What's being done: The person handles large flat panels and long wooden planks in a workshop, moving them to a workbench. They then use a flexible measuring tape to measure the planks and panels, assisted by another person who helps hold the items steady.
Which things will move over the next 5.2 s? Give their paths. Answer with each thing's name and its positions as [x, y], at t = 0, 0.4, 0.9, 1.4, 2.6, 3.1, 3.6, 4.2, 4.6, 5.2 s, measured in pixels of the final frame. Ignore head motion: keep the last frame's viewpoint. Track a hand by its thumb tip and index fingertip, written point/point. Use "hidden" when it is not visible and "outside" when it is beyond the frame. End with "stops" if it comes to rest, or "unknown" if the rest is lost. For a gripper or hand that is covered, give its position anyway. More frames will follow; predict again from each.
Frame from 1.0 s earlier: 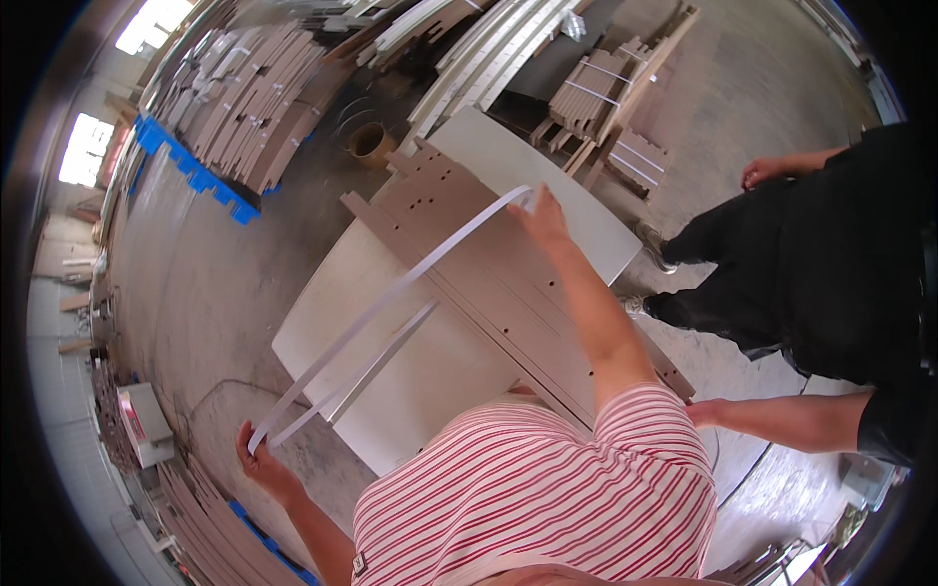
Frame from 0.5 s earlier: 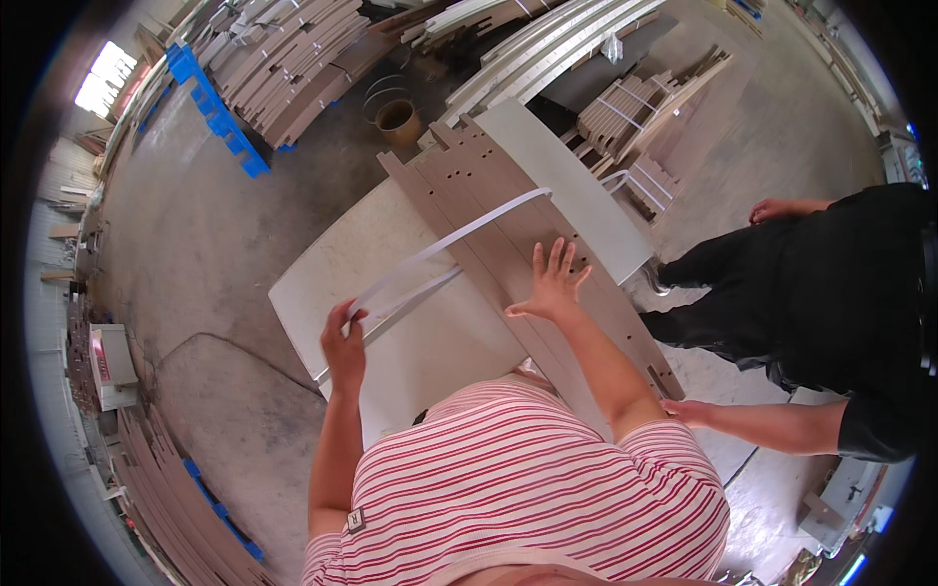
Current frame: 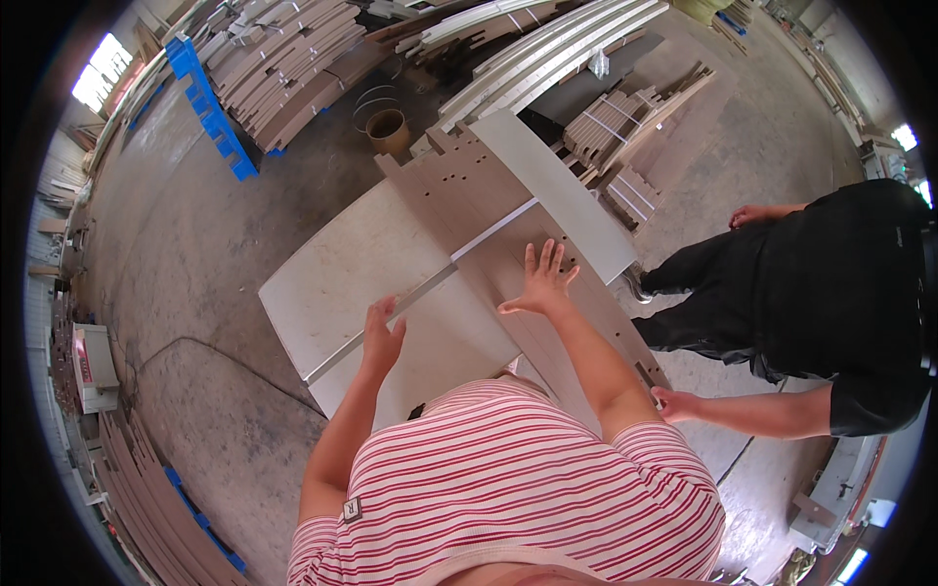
stack of brown notched wooden panels: [507, 252] [507, 252] [510, 256] [514, 256] [480, 229] [464, 216] [472, 198] stops
white plastic strap: [494, 229] [494, 229] [493, 228] [495, 227] [438, 174] [427, 163] [427, 149] stops
white plastic strap: hidden hidden hidden hidden [355, 346] [353, 336] [409, 285] [431, 244] [413, 233] [455, 228]
left hand: [401, 321]/[391, 297] [356, 380]/[340, 365] [341, 396]/[329, 402] [340, 396]/[336, 390] [294, 403]/[319, 384] [278, 372]/[282, 363] [321, 355]/[328, 332] [182, 392]/[154, 366] [181, 380]/[158, 349] [363, 316]/[365, 293]

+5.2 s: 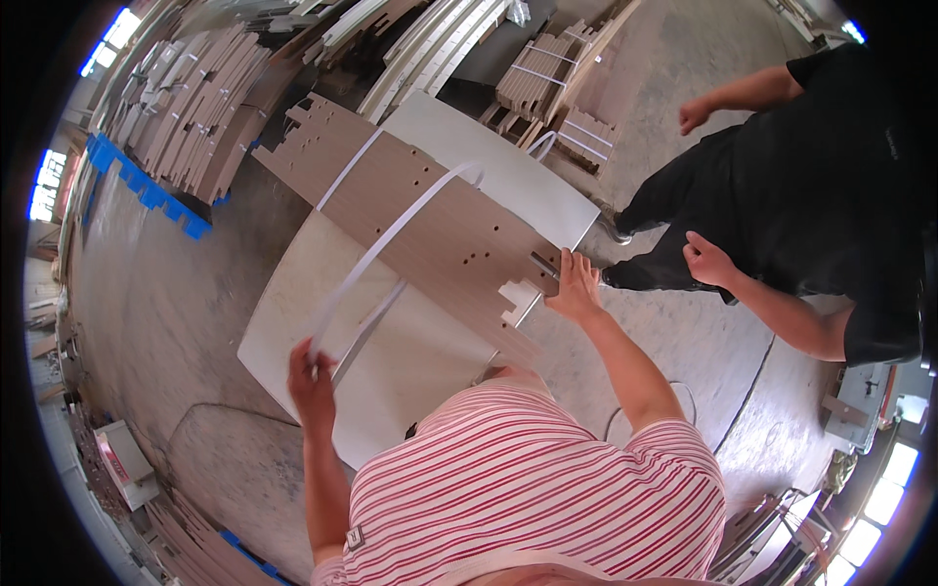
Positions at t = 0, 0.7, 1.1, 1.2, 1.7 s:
white plastic strap: [378, 246] [437, 232] stops
left hand: [320, 360]/[314, 339] [395, 373]/[382, 349] [408, 413]/[393, 393] [412, 407]/[400, 387] [437, 392]/[429, 370]
right hand: [550, 298]/[568, 249] [521, 274]/[540, 222] [496, 293]/[506, 250] [493, 309]/[501, 268] [526, 362]/[536, 332]

